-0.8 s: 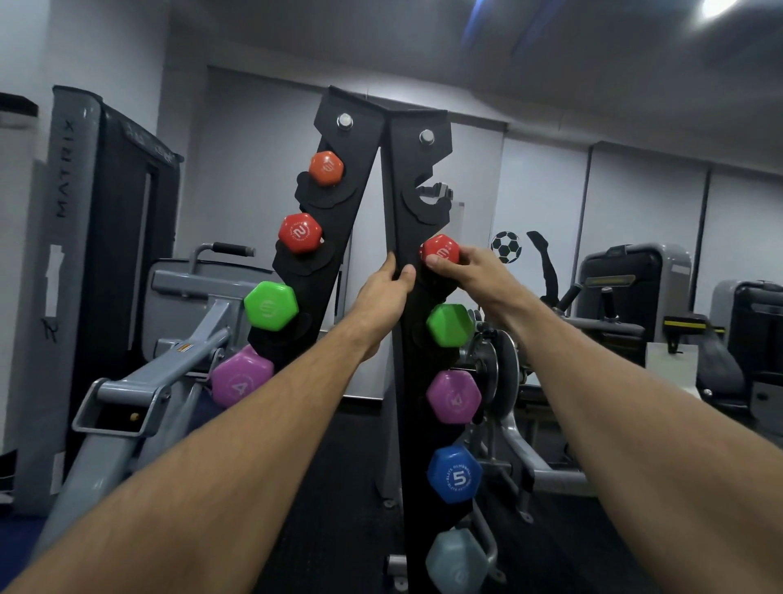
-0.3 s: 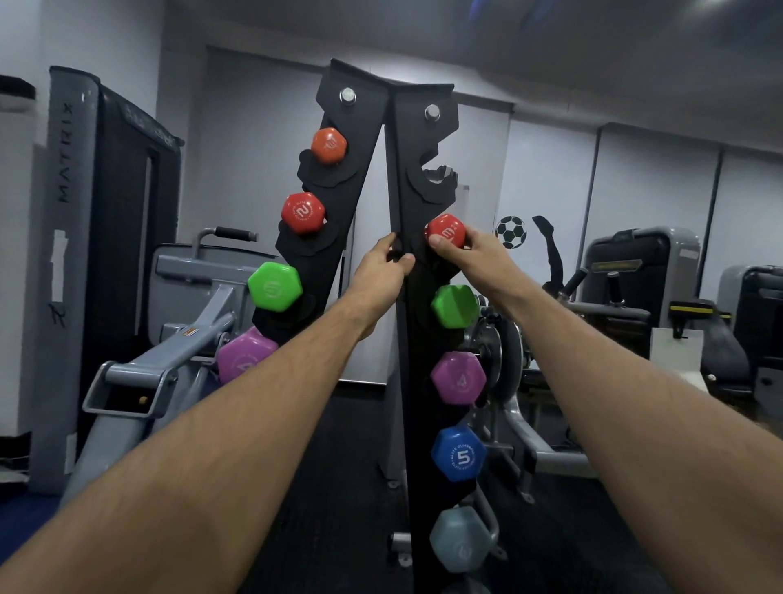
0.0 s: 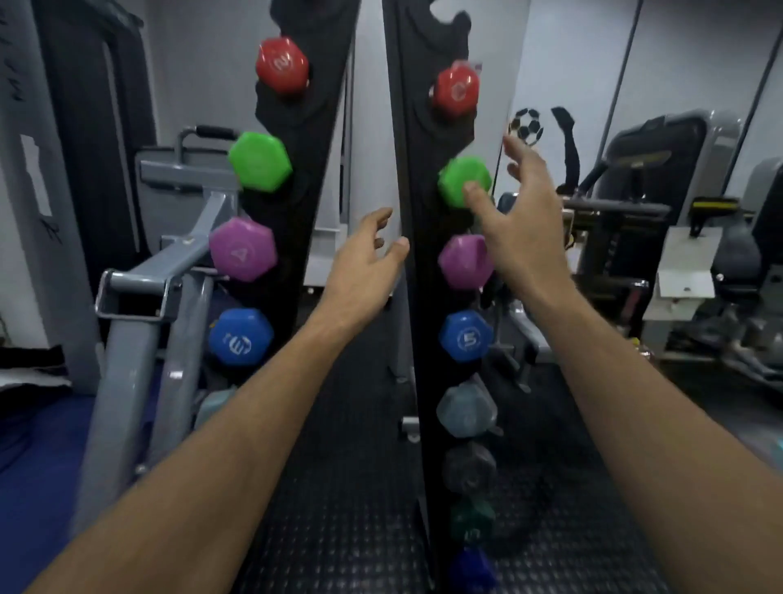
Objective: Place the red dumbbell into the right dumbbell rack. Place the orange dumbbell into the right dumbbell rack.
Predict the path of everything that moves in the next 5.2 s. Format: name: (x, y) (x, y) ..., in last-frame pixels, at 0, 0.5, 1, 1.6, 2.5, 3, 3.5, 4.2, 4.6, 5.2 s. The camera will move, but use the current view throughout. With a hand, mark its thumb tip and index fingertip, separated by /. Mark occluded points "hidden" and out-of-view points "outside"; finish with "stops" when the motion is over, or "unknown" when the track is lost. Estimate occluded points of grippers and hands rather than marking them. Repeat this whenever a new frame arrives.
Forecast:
small orange dumbbell: hidden outside outside outside outside (435, 533) (467, 368) outside outside outside
left hand: (404, 240)/(391, 210) (384, 492)/(379, 477) outside outside outside (410, 509)/(411, 510) (423, 331)/(429, 341) (407, 32)/(383, 36) (420, 8)/(411, 40) outside/(408, 14)
right hand: (468, 180)/(506, 137) (471, 515)/(488, 484) outside outside outside (459, 545)/(455, 529) (489, 403)/(482, 366) (525, 3)/outside outside outside

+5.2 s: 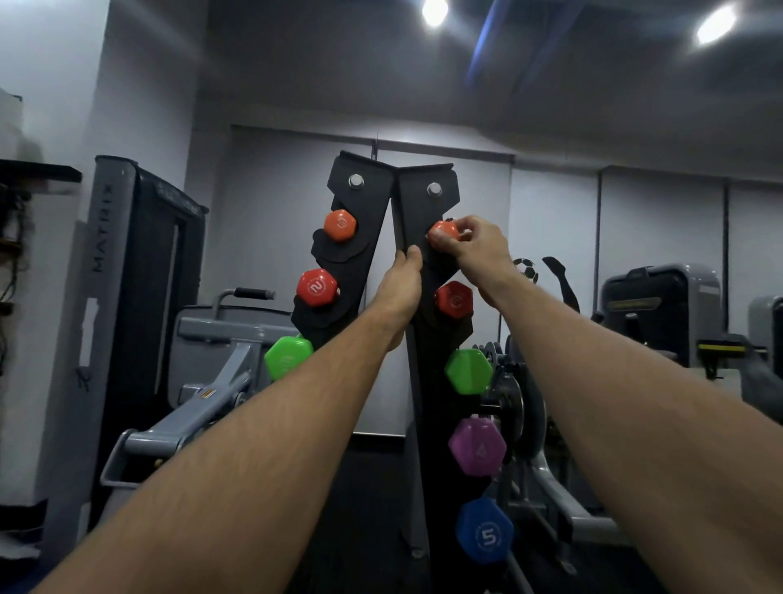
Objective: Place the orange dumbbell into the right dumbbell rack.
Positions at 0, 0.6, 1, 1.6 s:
left hand: (414, 248)/(414, 249) (420, 247)/(411, 247) (413, 256)/(414, 252) (423, 263)/(426, 257)

